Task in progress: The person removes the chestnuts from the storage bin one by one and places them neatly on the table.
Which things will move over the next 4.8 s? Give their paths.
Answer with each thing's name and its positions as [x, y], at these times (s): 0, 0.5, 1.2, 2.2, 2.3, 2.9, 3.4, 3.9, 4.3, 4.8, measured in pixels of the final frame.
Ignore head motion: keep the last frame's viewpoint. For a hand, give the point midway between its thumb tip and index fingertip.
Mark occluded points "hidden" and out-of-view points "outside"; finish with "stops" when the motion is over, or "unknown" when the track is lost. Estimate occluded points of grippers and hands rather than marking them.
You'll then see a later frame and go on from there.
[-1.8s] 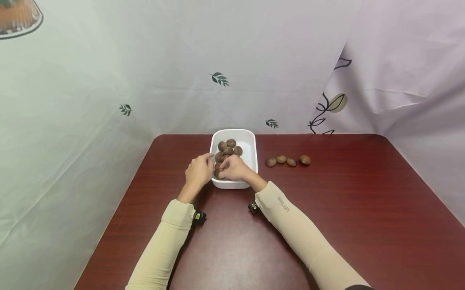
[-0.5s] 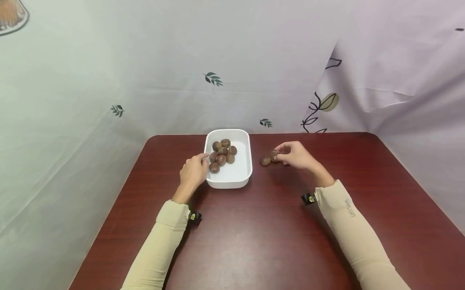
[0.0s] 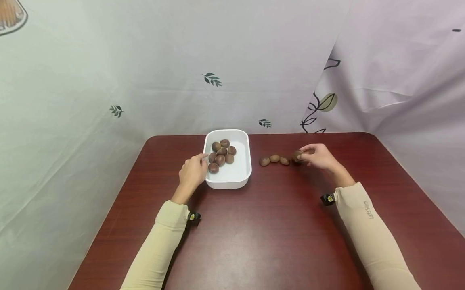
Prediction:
brown chestnut: [298, 155] [308, 160] [309, 160] [311, 155] stops
right hand: [298, 155] [308, 158] [310, 159] [314, 157] [313, 156] [272, 148] [239, 150] [217, 161] [211, 166] [208, 170]

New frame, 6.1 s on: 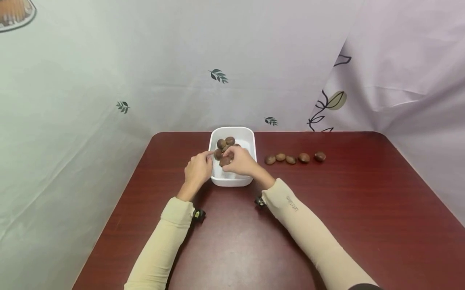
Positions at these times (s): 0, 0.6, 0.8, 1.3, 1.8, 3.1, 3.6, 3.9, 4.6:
brown chestnut: [225, 162] [261, 152] [267, 154] [271, 164] stops
right hand: [221, 163] [258, 154] [264, 157] [268, 166] [266, 168] [267, 169] [263, 159] [244, 152] [229, 159]

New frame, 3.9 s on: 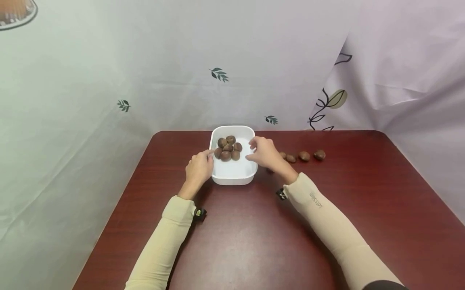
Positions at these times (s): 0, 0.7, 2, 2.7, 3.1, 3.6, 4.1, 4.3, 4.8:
brown chestnut: [235, 155] [233, 154] [231, 155] [254, 151] [272, 154] [284, 161] [283, 165] stops
right hand: [245, 151] [230, 157] [227, 158] [250, 153] [269, 155] [281, 161] [281, 165] stops

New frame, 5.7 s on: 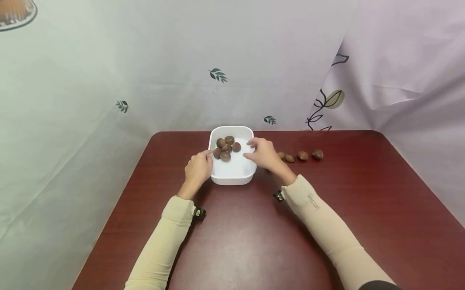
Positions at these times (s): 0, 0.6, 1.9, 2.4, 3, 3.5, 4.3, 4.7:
brown chestnut: [225, 156] [224, 153] [229, 153] [263, 153] [291, 160] [293, 164] stops
right hand: [243, 149] [218, 153] [226, 154] [261, 153] [288, 159] [292, 165] stops

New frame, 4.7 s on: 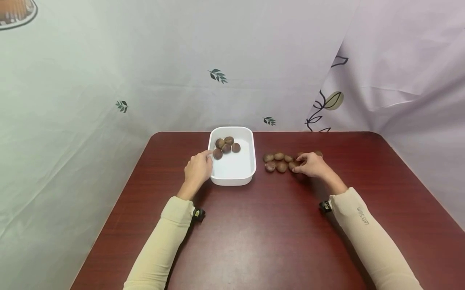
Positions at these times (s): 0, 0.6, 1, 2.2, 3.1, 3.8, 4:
right hand: [294, 166] [285, 156] [258, 153] [214, 156] [214, 159] stops

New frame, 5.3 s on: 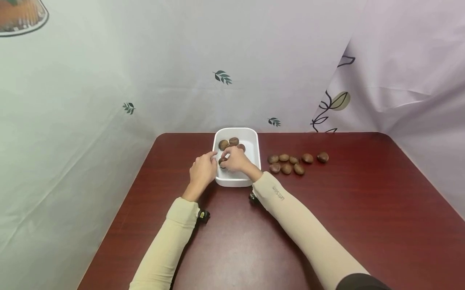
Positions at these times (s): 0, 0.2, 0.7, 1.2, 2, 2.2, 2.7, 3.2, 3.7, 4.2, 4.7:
brown chestnut: [223, 162] [225, 162] [235, 160] [247, 160] [280, 162] [289, 163] [306, 165] [312, 167] [311, 169] [310, 169] hidden
right hand: [218, 162] [219, 161] [232, 159] [246, 159] [280, 160] [289, 160] [308, 162] [317, 165] [313, 168] [315, 166] [285, 153]

